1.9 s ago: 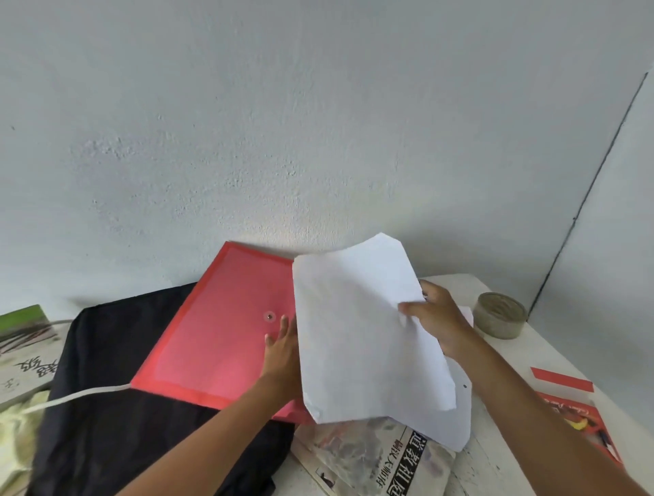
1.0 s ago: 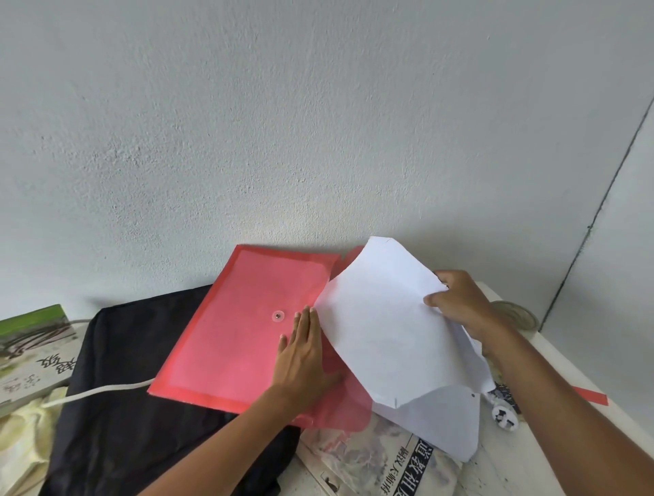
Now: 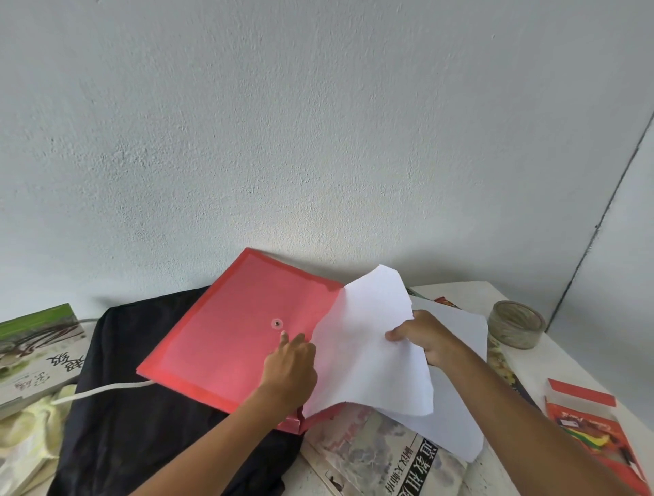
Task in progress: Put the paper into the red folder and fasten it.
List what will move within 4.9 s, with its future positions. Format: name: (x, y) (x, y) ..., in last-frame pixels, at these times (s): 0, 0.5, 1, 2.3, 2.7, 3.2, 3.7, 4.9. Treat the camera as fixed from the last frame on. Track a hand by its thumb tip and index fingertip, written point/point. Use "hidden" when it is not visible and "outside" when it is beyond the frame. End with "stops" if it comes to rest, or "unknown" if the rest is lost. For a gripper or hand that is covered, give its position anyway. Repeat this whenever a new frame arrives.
white paper sheet: (368, 346) (363, 350) (363, 337) (335, 333) (330, 315) (321, 314) hidden hidden
white hole-punched paper sheet: (450, 409) (450, 409) (450, 409) (450, 409) (450, 409) (450, 409) (426, 366) (419, 372)
red plastic folder: (245, 332) (254, 331) (253, 329) (270, 335) (269, 340) (258, 336) (277, 333) (269, 328)
left hand: (292, 360)/(304, 359) (298, 368)/(309, 327) (290, 363)/(306, 319) (309, 372)/(312, 315) (299, 360)/(310, 313) (327, 369)/(306, 315) (366, 379)/(331, 319) (370, 380)/(329, 319)
right hand: (388, 340)/(387, 328) (379, 356)/(374, 336) (394, 344)/(387, 333) (345, 336)/(340, 333) (337, 337)/(335, 342) (346, 300)/(338, 306) (454, 363)/(481, 348) (426, 319)/(435, 322)

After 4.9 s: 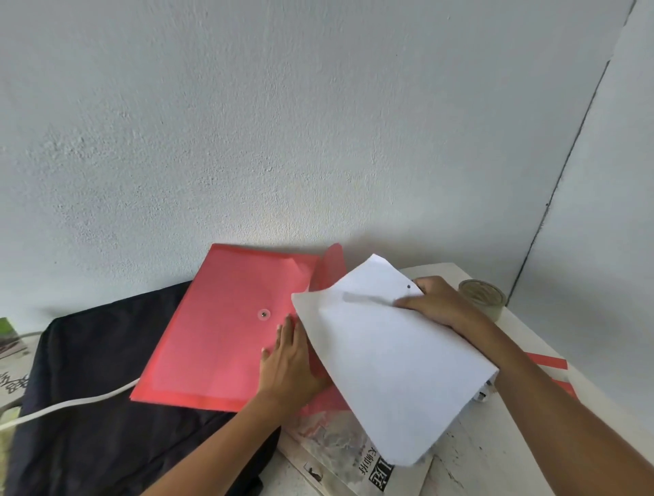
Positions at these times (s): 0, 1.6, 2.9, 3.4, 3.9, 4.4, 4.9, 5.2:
white hole-punched paper sheet: (390, 356) (345, 312) (339, 330) (326, 345) (326, 346) (309, 341) (301, 327) (302, 300)
left hand: (343, 368)/(300, 311) (295, 372)/(287, 310) (289, 354)/(289, 318) (300, 362)/(291, 316) (296, 370)/(285, 310) (297, 362)/(285, 308) (281, 365)/(282, 310) (286, 364)/(291, 307)
right hand: (395, 303)/(404, 305) (373, 296)/(362, 291) (376, 330)/(374, 332) (341, 333)/(353, 315) (351, 341)/(359, 316) (318, 327)/(311, 328) (310, 330)/(309, 329) (292, 334)/(292, 334)

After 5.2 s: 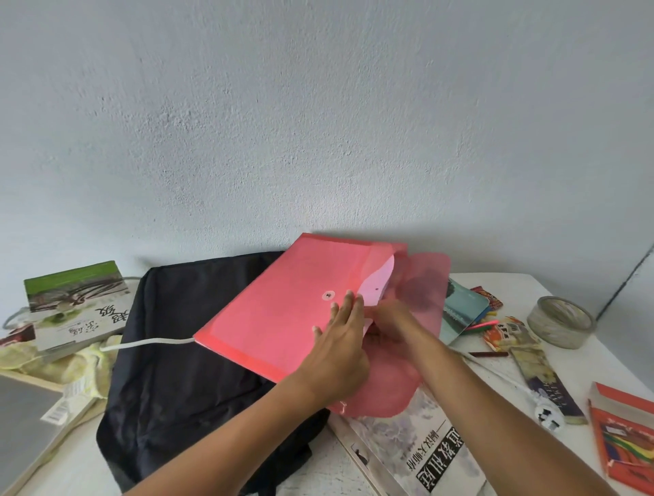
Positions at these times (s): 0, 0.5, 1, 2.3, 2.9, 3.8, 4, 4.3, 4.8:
red plastic folder: (305, 312) (306, 317) (322, 337) (261, 296) (231, 356) (227, 387) (229, 384) (227, 388) (226, 400)
left hand: (348, 346)/(358, 292) (353, 344)/(358, 296) (270, 313)/(256, 291) (94, 316)/(170, 302) (147, 336)/(151, 303) (228, 324)/(237, 306) (228, 325)/(240, 308) (225, 327)/(239, 311) (220, 332)/(222, 300)
right hand: (352, 319)/(352, 319) (352, 310)/(342, 312) (357, 323)/(350, 316) (332, 283)/(330, 267) (256, 274)/(237, 245) (241, 329)/(238, 336) (270, 347)/(268, 355) (243, 327)/(241, 331) (252, 350)/(242, 348)

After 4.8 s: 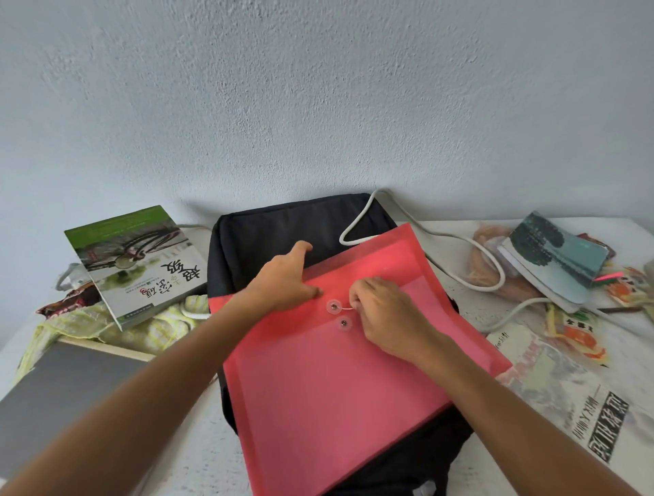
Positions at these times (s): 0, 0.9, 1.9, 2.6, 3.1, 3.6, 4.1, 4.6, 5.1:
red plastic folder: (345, 366) (347, 372) (350, 379) (344, 375) (346, 378) (349, 375) (340, 367) (337, 360) (335, 373)
left hand: (321, 291)/(312, 252) (317, 305)/(321, 295) (318, 310)/(321, 301) (304, 301)/(319, 303) (298, 308)/(319, 306) (307, 306)/(327, 300) (298, 296)/(311, 291) (291, 291)/(306, 284) (291, 302)/(308, 296)
right hand: (368, 311)/(359, 310) (339, 306)/(336, 309) (323, 346)/(315, 356) (303, 315)/(312, 311) (290, 329)/(299, 324) (302, 314)/(311, 308) (325, 302)/(329, 303) (371, 335)/(366, 343) (296, 329)/(299, 335)

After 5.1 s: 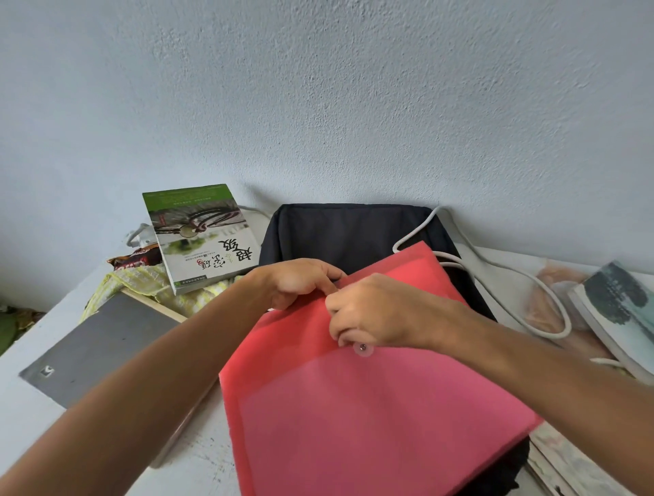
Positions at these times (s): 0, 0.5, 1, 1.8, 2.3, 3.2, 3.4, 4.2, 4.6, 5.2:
red plastic folder: (370, 387) (373, 395) (373, 394) (375, 393) (373, 393) (368, 405) (369, 403) (364, 408) (362, 407) (370, 407)
left hand: (336, 304)/(354, 302) (333, 310)/(355, 309) (337, 314)/(359, 311) (342, 311)/(355, 308) (343, 307)/(355, 306) (339, 324)/(364, 318) (342, 319)/(364, 314) (334, 327)/(362, 319) (330, 328)/(354, 324) (342, 324)/(363, 319)
right hand: (340, 333)/(341, 340) (329, 331)/(335, 329) (331, 331)/(338, 325) (341, 323)/(351, 321) (372, 333)/(367, 339) (344, 331)/(342, 337) (360, 339)/(358, 347) (337, 360)/(336, 361) (327, 338)/(329, 341) (384, 338)/(382, 342)

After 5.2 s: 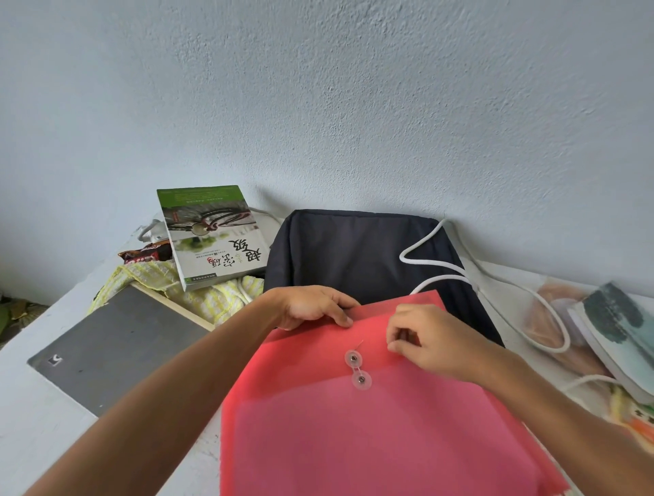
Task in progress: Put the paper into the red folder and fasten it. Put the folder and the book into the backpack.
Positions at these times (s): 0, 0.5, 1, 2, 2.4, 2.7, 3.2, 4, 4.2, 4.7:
red plastic folder: (373, 411) (385, 371) (370, 386) (606, 459) (597, 454) outside outside (557, 483) (495, 466) (404, 380)
black backpack: (363, 260) (363, 260) (363, 260) (363, 260) (398, 434) (357, 422) (386, 376) (401, 363) (397, 356) (420, 366)
left hand: (349, 328)/(369, 324) (352, 285)/(373, 282) (381, 284)/(397, 291) (423, 492)/(406, 440) (410, 452)/(398, 453) (374, 296)/(374, 316) (404, 298)/(407, 274) (435, 253)/(476, 228) (447, 257)/(486, 225) (456, 261)/(508, 229)
right hand: (390, 344)/(388, 347) (469, 283)/(456, 262) (486, 400)/(452, 345) outside outside outside outside outside outside/(576, 486) (416, 410)/(417, 371)

